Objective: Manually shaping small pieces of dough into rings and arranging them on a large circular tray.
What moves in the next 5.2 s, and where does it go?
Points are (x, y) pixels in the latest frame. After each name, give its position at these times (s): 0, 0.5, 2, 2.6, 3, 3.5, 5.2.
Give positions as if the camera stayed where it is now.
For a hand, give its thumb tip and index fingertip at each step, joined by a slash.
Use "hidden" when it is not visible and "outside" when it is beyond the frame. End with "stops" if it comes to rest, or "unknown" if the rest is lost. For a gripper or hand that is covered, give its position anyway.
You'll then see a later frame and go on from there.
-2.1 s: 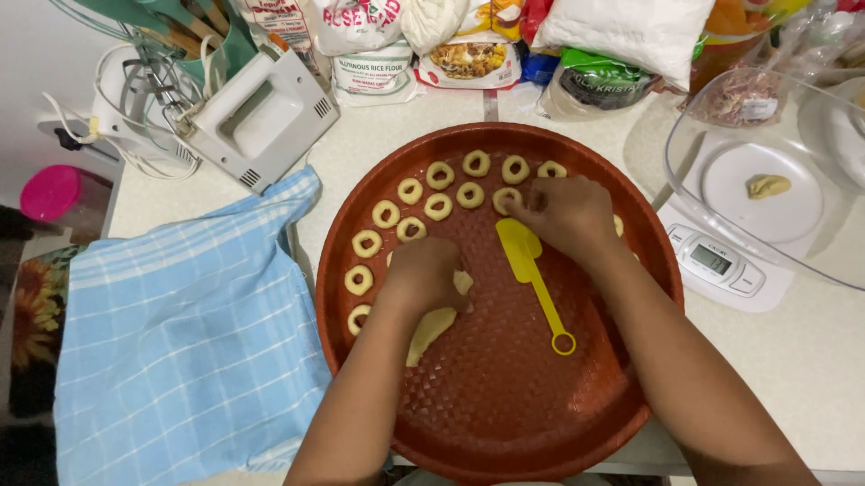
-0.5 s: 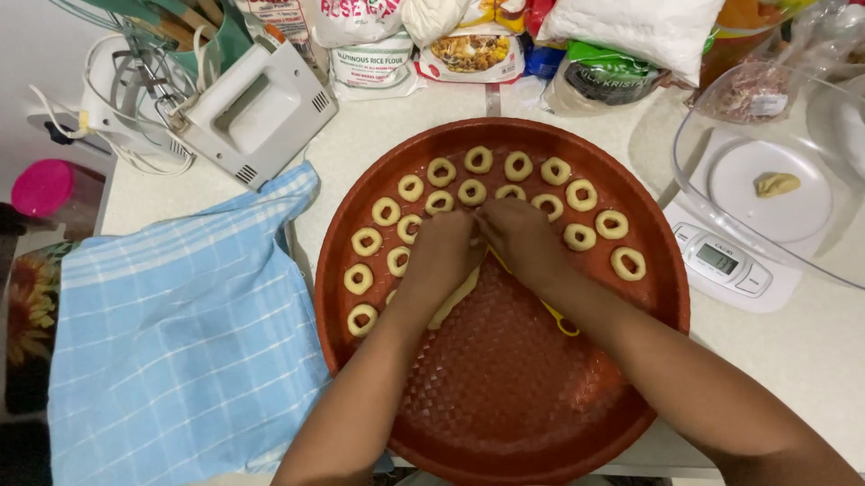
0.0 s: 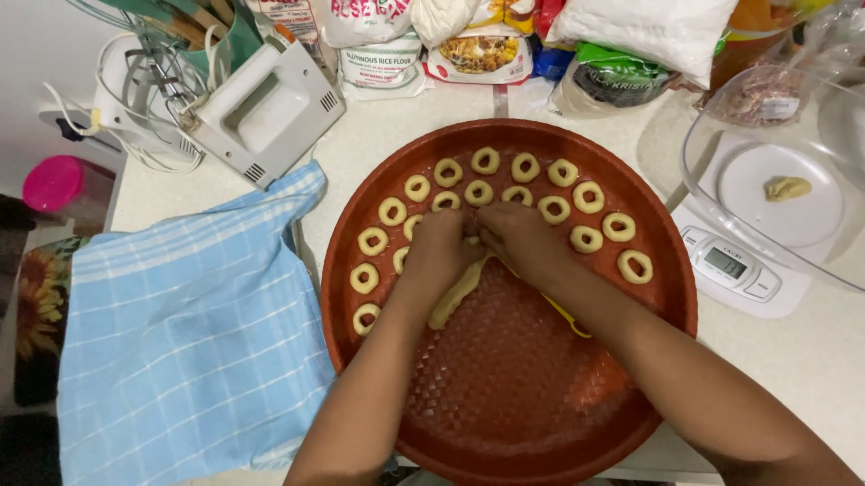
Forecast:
yellow plastic spatula: (546, 297) (560, 312) stops
long dough log: (459, 288) (459, 283) (456, 295) (460, 293) (451, 297) (449, 302) hidden
left hand: (477, 249)/(472, 244) (479, 253)/(472, 244) (485, 246)/(470, 236) (486, 252)/(469, 248) (477, 249)/(465, 241) (479, 248)/(472, 240) (501, 226)/(493, 221)
right hand: (479, 228)/(476, 228) (501, 269)/(511, 269) (499, 194)/(489, 182) (498, 202)/(485, 192) (497, 204)/(483, 194) (496, 205)/(483, 198) (783, 178)/(794, 177)

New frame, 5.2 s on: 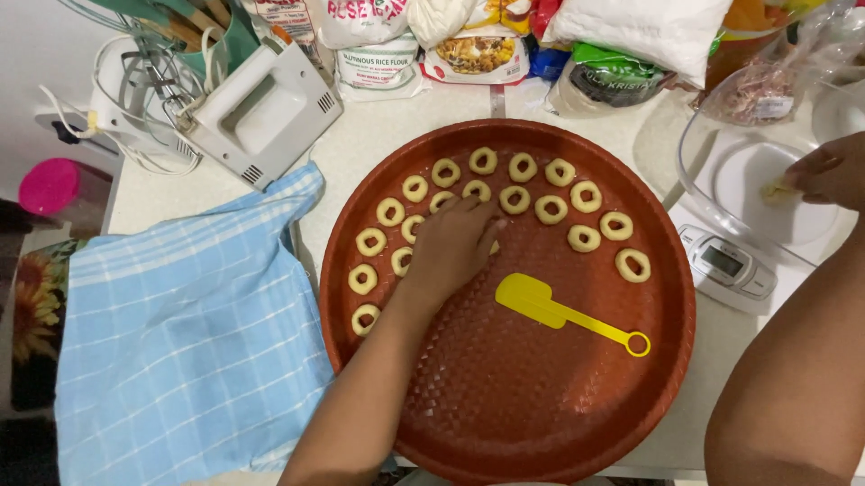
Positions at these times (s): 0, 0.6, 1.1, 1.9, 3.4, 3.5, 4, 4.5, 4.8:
yellow plastic spatula: (561, 312) (561, 312) (561, 312) (561, 312) (510, 217) (510, 217) (550, 288) stops
long dough log: hidden (461, 270) (461, 270) (461, 270) (436, 275) (432, 277) hidden hidden hidden
small dough lump: (780, 192) (605, 126) (490, 195) (467, 176) hidden hidden hidden hidden hidden
small oblong dough piece: hidden hidden hidden hidden hidden (515, 244) (512, 215) (775, 187) (781, 189)
left hand: (500, 225)/(492, 221) (493, 200)/(490, 178) (488, 207)/(479, 203) (477, 174)/(481, 186) (516, 249)/(509, 249) (519, 249)/(506, 251) (527, 228)/(517, 188) (508, 242)/(503, 227) (509, 251)/(510, 229)
right hand: (780, 175)/(790, 174) (618, 123)/(604, 113) (489, 187)/(483, 176) (477, 193)/(479, 180) (530, 227)/(530, 241) (530, 229)/(532, 242) (529, 210)/(524, 190) (787, 161)/(807, 163) (636, 140)/(639, 128)

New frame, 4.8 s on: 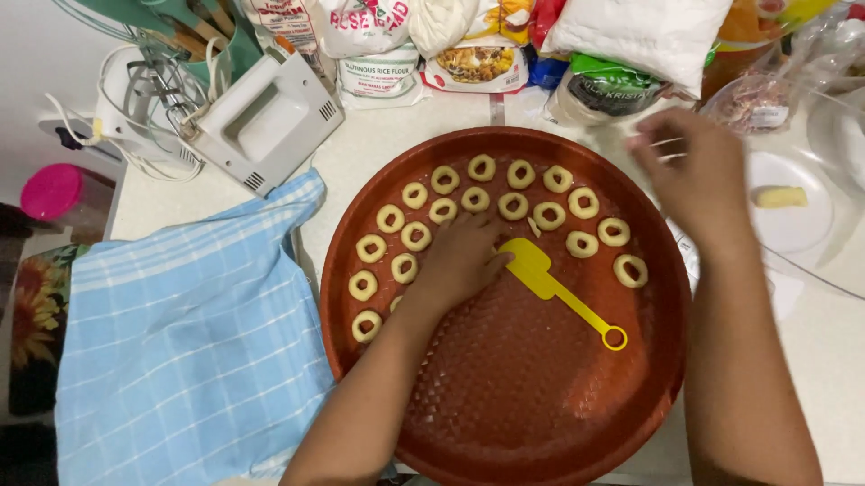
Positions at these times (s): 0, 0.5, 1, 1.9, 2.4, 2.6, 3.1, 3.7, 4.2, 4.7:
long dough log: hidden hidden hidden (477, 294) (492, 303) stops
small oblong dough piece: (780, 197) (780, 197) (780, 197) (780, 197) hidden hidden hidden hidden (505, 197) (489, 197)
tiny dough sliver: (534, 228) (534, 228) (534, 228) (534, 228) (534, 228) (534, 228) (528, 243) (520, 262) hidden hidden
left hand: (510, 258)/(511, 235) (509, 289)/(510, 248) (520, 291)/(519, 248) (507, 278)/(484, 262) (505, 223)/(484, 235) (508, 234)/(499, 237) (492, 229)/(489, 225) (480, 215)/(477, 212) (476, 195)/(479, 189) (476, 196)/(479, 192)
right hand: (636, 147)/(639, 136) (511, 199)/(503, 184) (509, 200)/(502, 188) (615, 140)/(609, 129) (744, 191)/(768, 181) (634, 178)/(623, 174) (542, 225)/(544, 229) (503, 273)/(511, 272) (490, 209)/(491, 197) (490, 204)/(480, 175)

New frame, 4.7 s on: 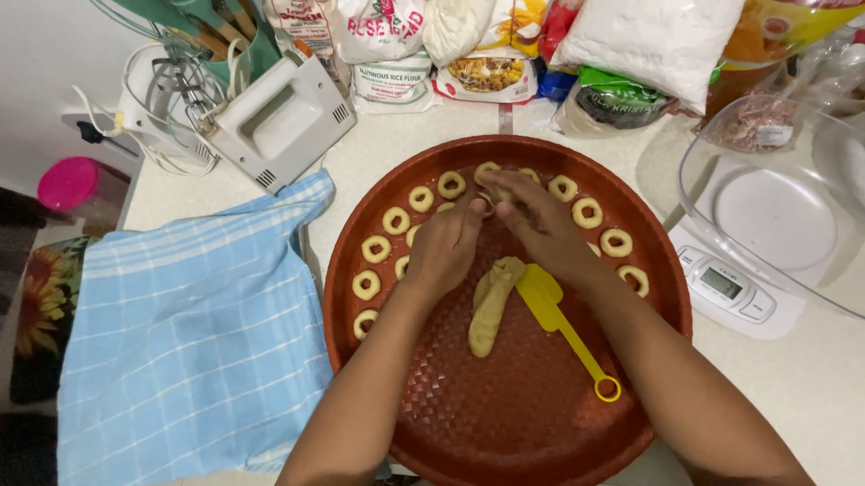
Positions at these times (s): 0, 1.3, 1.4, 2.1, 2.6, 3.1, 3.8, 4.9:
small oblong dough piece: (492, 197) (503, 206) (508, 206) (509, 198) (496, 204) (509, 207) (507, 207) (503, 198)
left hand: (479, 197)/(483, 196) (492, 206)/(512, 201) (494, 212)/(515, 212) (490, 217)/(496, 229) (489, 201)/(495, 202) (497, 202)/(513, 211) (490, 205)/(499, 235) (486, 201)/(504, 215)
right hand: (493, 207)/(484, 178) (513, 196)/(508, 187) (516, 194)/(511, 186) (511, 205)/(502, 194) (511, 185)/(491, 180) (518, 184)/(512, 187) (505, 214)/(492, 208) (514, 189)/(512, 183)

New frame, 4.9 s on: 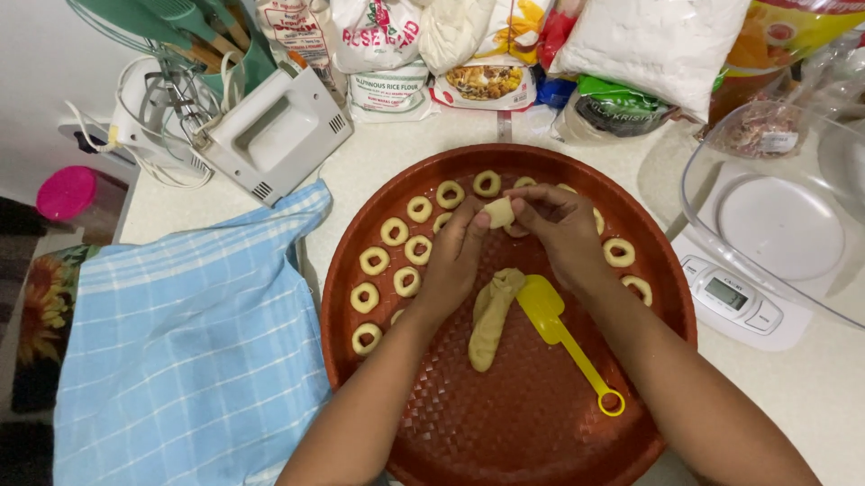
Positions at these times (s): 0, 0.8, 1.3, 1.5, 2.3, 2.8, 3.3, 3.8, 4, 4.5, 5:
left hand: (482, 213)/(501, 226) (482, 210)/(492, 208) (478, 208)/(491, 197) (482, 209)/(493, 200) (479, 211)/(491, 217) (494, 234)/(489, 205) (487, 216)/(499, 217) (497, 213)/(492, 238) (503, 220)/(495, 240) (489, 215)/(497, 230) (497, 220)/(502, 229)
right hand: (511, 199)/(509, 193) (495, 218)/(481, 201) (498, 221)/(488, 193) (496, 220)/(485, 198) (489, 229)/(487, 201) (498, 211)/(495, 193) (503, 206)/(496, 193) (498, 219)/(491, 204) (499, 224)/(490, 210) (493, 223)/(484, 197) (498, 229)/(482, 201)

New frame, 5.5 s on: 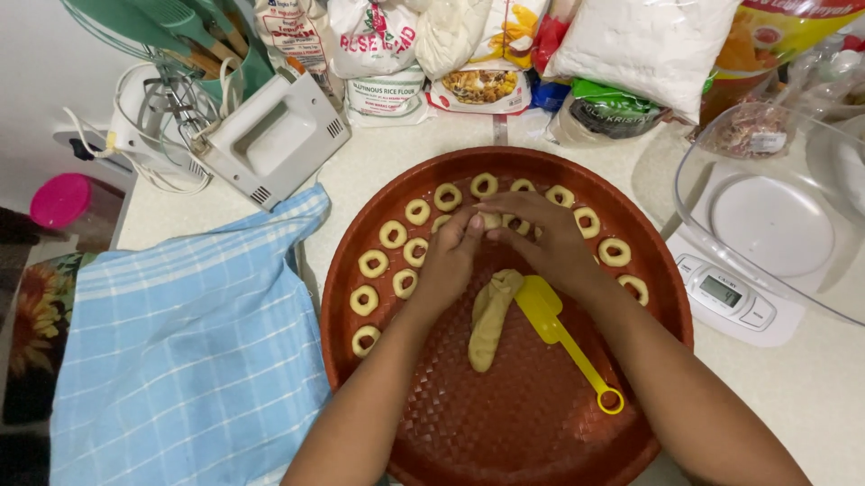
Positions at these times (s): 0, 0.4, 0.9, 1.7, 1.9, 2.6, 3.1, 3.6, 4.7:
left hand: (482, 212)/(500, 214) (486, 213)/(504, 226) (473, 206)/(504, 239) (477, 209)/(512, 230) (466, 203)/(495, 247) (472, 203)/(492, 246) (469, 200)/(501, 233) (466, 209)/(491, 252) (473, 210)/(504, 240)
right hand: (487, 232)/(479, 206) (496, 225)/(488, 217) (494, 227)/(481, 223) (490, 226)/(487, 219) (485, 224)/(474, 208) (480, 228)/(481, 219) (495, 210)/(492, 196) (485, 229)/(481, 218) (483, 233)/(493, 209)

